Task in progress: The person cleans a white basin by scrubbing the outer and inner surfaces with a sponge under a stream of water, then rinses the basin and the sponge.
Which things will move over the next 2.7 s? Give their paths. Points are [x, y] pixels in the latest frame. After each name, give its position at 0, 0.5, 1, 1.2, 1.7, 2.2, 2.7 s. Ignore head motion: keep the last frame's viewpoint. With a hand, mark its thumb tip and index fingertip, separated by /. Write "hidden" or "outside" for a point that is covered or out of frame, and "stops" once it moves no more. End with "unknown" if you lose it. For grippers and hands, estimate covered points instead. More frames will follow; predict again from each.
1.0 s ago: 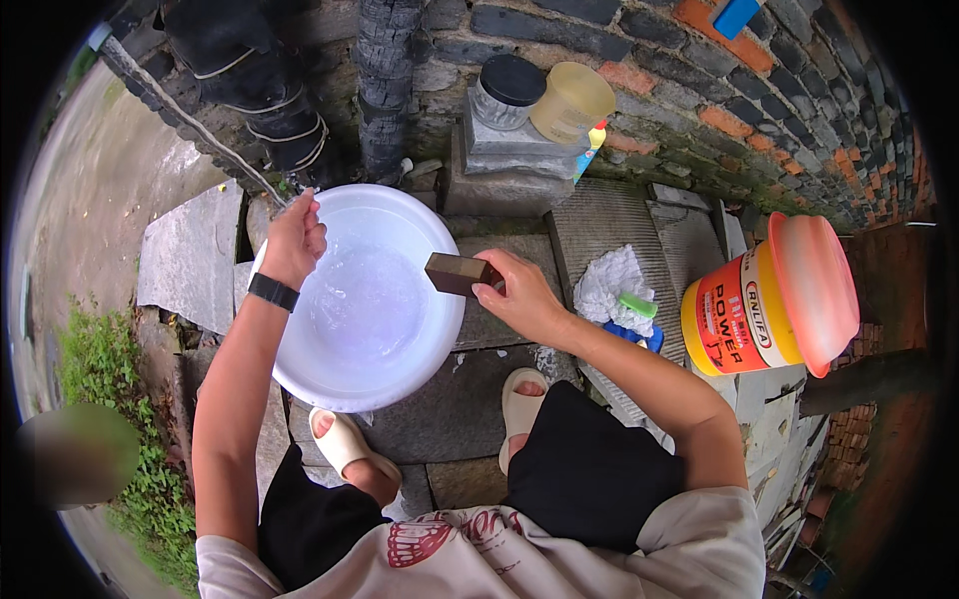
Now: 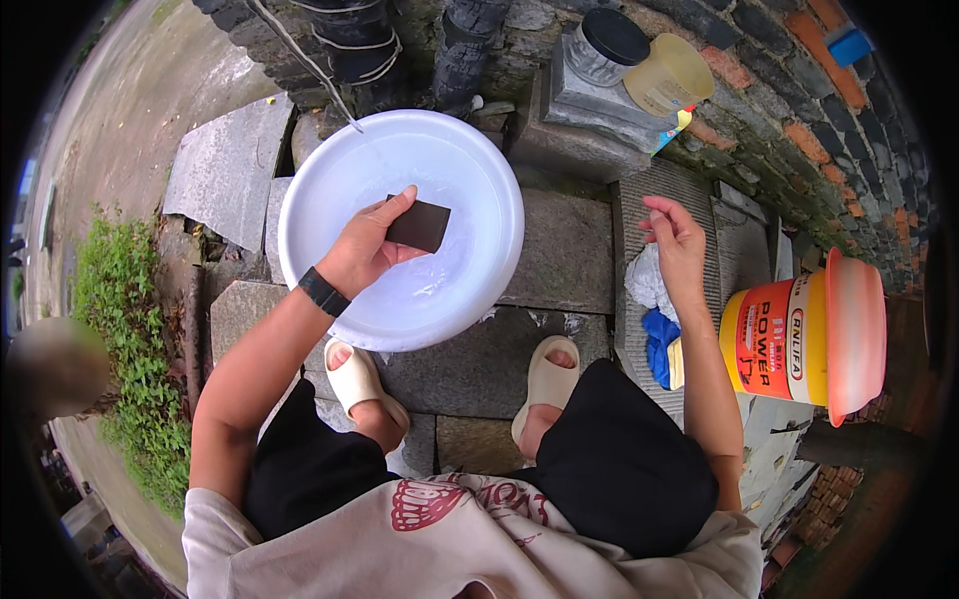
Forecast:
dark brown rectangular sponge: [418, 225] [462, 213] [478, 270] [490, 280] [643, 195] [713, 167] [666, 161]
left hand: [414, 190]/[426, 205] [438, 188]/[458, 182] [363, 112]/[369, 108] [246, 40]/[238, 41] unknown
right hand: [646, 217]/[636, 205] [470, 218]/[476, 190] [484, 280]/[487, 259] [497, 292]/[500, 270] [651, 209]/[668, 183] [726, 180]/[729, 158] [685, 166]/[684, 146]

